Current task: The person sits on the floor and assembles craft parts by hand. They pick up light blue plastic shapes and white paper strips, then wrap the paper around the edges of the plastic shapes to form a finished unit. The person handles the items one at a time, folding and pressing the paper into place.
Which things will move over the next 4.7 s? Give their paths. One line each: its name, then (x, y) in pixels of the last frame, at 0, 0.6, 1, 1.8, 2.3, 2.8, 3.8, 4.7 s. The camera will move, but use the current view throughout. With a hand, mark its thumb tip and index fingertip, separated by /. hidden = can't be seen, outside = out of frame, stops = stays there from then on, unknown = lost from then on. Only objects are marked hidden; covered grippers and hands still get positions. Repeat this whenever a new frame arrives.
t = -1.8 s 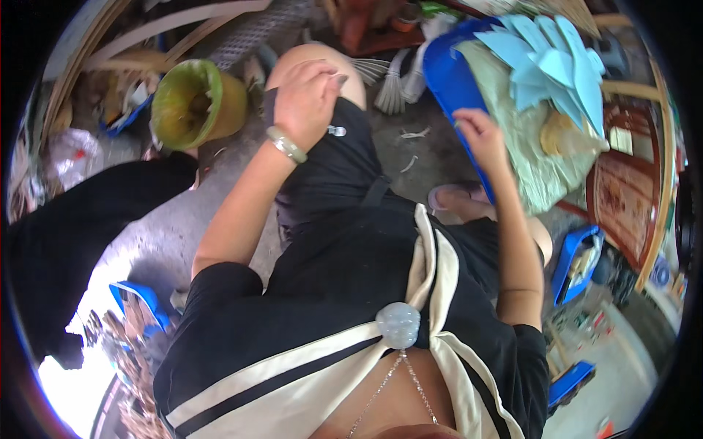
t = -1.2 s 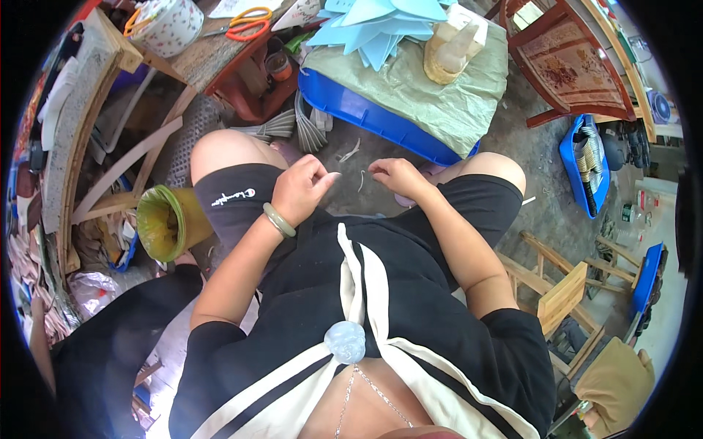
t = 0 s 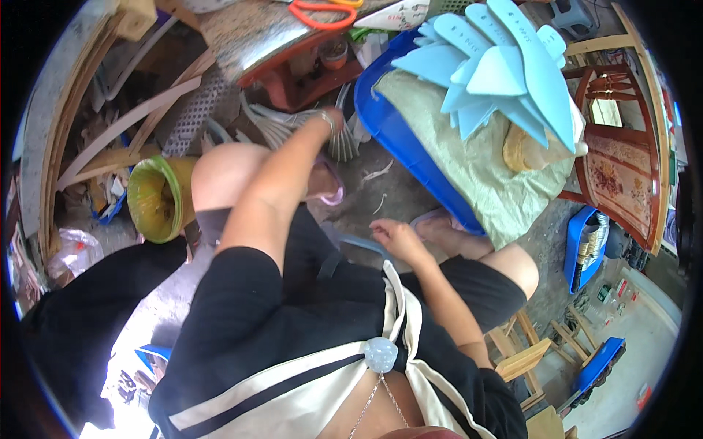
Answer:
large tied bundle of white strips: hidden hidden hidden hidden hidden (359, 171) (381, 236) (375, 179)
left hand: (336, 125)/(332, 120) (368, 123)/(362, 121) (367, 114)/(360, 113) (357, 124)/(349, 120) (351, 123)/(343, 120) (367, 146)/(368, 154) (342, 257)/(355, 232) (359, 181)/(374, 156)
right hand: (375, 236)/(373, 227) (376, 236)/(375, 225) (373, 231)/(372, 220) (358, 226)/(356, 217) (361, 225)/(360, 216) (360, 222)/(358, 216) (388, 232)/(375, 232) (392, 251)/(388, 201)

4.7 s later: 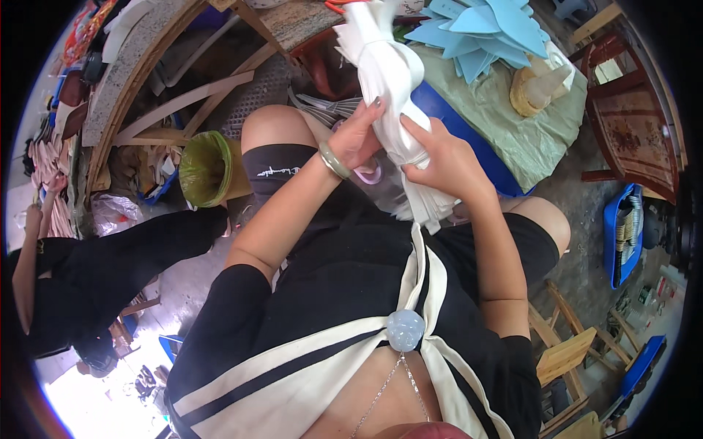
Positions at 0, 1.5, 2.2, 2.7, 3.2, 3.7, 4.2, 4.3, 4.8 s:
large tied bundle of white strips: (393, 104) (337, 117) (330, 112) (318, 114) (338, 106) (368, 111) (309, 32) (297, 19) (308, 29)
small stack of white strips: hidden hidden hidden (281, 166) (324, 113) (408, 32) (559, 101) (538, 121) (451, 138)
left hand: (379, 100)/(392, 93) (321, 111)/(345, 103) (329, 114)/(338, 105) (288, 93)/(321, 84) (340, 85)/(335, 71) (359, 85)/(345, 77) (247, 34)/(269, 29) (254, 17)/(275, 29) (301, 59)/(302, 60)
right hand: (418, 170)/(407, 123) (341, 114)/(355, 95) (311, 137)/(332, 133) (293, 222)/(311, 204) (298, 128)/(324, 126) outside/(426, 13) (587, 91)/(566, 77) (563, 111)/(547, 103) (453, 123)/(447, 111)

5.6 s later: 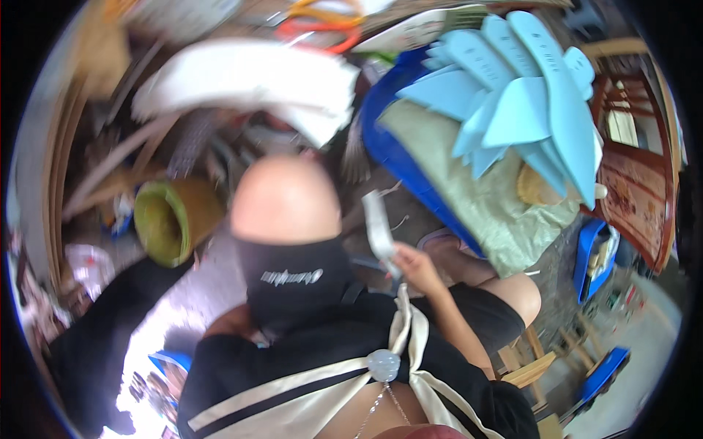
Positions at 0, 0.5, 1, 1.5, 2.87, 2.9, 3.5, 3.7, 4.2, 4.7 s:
small stack of white strips: (380, 230) (365, 207) (379, 208) (351, 214) (393, 211) (395, 206) (405, 179) (401, 182) (388, 196) (293, 193)
left hand: (264, 228)/(259, 223) (222, 208)/(217, 201) (183, 202)/(172, 178) (361, 113)/(390, 111) (399, 207)/(416, 183) (403, 205)/(417, 190) (397, 194)/(414, 152) (388, 191)/(407, 149) (396, 196)/(416, 188) (239, 133)/(265, 130)
right hand: (391, 257)/(384, 247) (372, 252)/(372, 232) (361, 228)/(354, 209) (345, 231)/(359, 203) (417, 219)/(425, 220) (417, 213)/(426, 216) (419, 181)/(412, 175) (416, 185)/(408, 176) (413, 187)/(402, 182) (381, 243)/(377, 245)

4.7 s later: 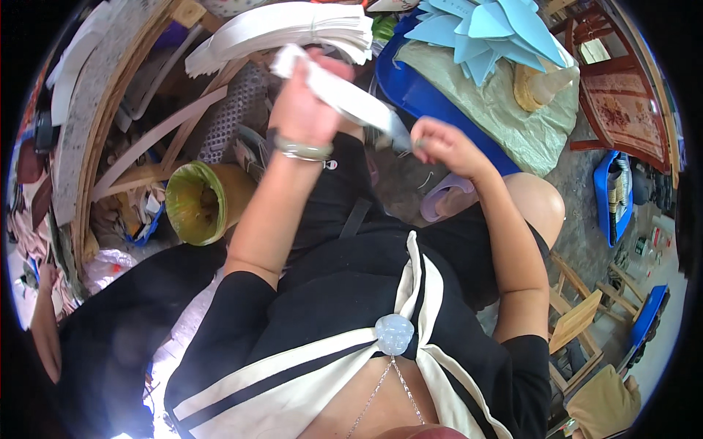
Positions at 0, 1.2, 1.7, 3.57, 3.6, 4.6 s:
small stack of white strips: (343, 97) (265, 143) (286, 136) (307, 136) stops
single white strip: hidden hidden hidden (284, 94) (284, 90) (477, 123)
left hand: (296, 60)/(317, 54) (195, 145)/(204, 125) (252, 142)/(240, 124) (248, 115)/(254, 103) (241, 112)/(249, 101) outside
right hand: (419, 143)/(417, 146) (324, 137)/(313, 107) (322, 142)/(318, 134) (315, 77)/(311, 72) (318, 72)/(315, 66) (483, 93)/(471, 94)

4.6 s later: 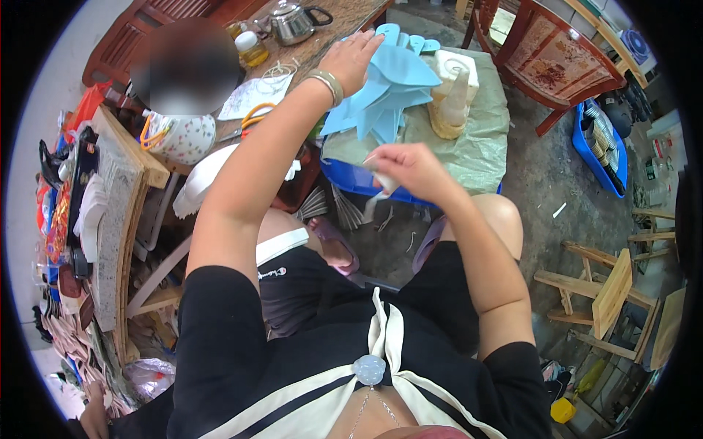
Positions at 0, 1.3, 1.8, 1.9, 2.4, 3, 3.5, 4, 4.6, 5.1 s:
single white strip: (381, 190) (403, 179) (399, 174) (401, 174) (407, 171) (383, 231) (382, 194) (379, 196) (371, 198) (364, 197)
light blue pointed insole: (400, 66) (365, 58) (374, 59) (350, 43) (275, 87) (306, 165) (344, 198) (343, 196) (345, 195) (326, 182)
left hand: (363, 65)/(379, 36) (339, 85)/(334, 79) (350, 74)/(353, 65) (340, 64)/(346, 57) (279, 93)/(285, 77) (285, 141)/(290, 131) (332, 174)/(334, 166) (333, 176)/(340, 166) (340, 185)/(344, 171) (308, 183)/(345, 159)
right hand: (372, 163)/(367, 168) (379, 141)/(375, 139) (371, 116)/(371, 116) (380, 115)/(380, 116) (389, 121)/(388, 120) (383, 221)/(374, 220) (379, 169)/(374, 165) (374, 170)/(370, 166) (363, 186)/(364, 182) (355, 170)/(348, 161)

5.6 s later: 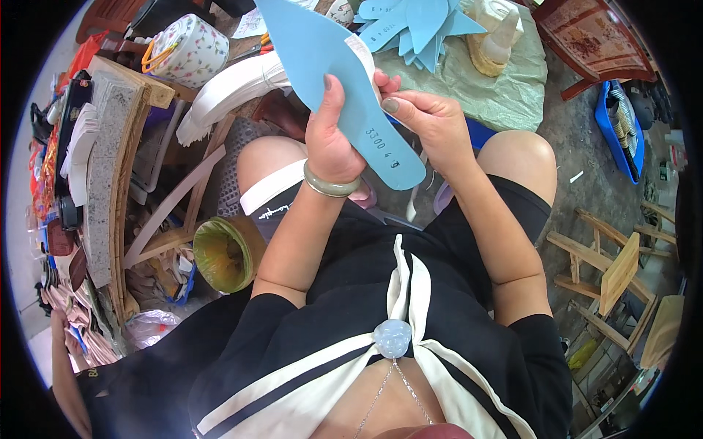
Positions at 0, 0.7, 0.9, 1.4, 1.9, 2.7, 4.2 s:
single white strip: (384, 108) (390, 104) (403, 132) (409, 141) (366, 112) (372, 124) (376, 63)
light blue pointed insole: (341, 88) (361, 92) (379, 101) (385, 94) (286, 82) (306, 100) (391, 148)
left hand: (317, 78)/(371, 70) (363, 78)/(384, 70) (371, 86)/(395, 81) (401, 124)/(405, 97) (315, 85)/(320, 56) (317, 106)/(355, 91) (381, 83)/(399, 76)
right hand: (388, 105)/(379, 100) (385, 120)/(387, 117) (395, 100)/(387, 106) (403, 82)/(398, 77) (403, 127)/(397, 118) (398, 141)/(406, 123) (425, 79)/(412, 73)

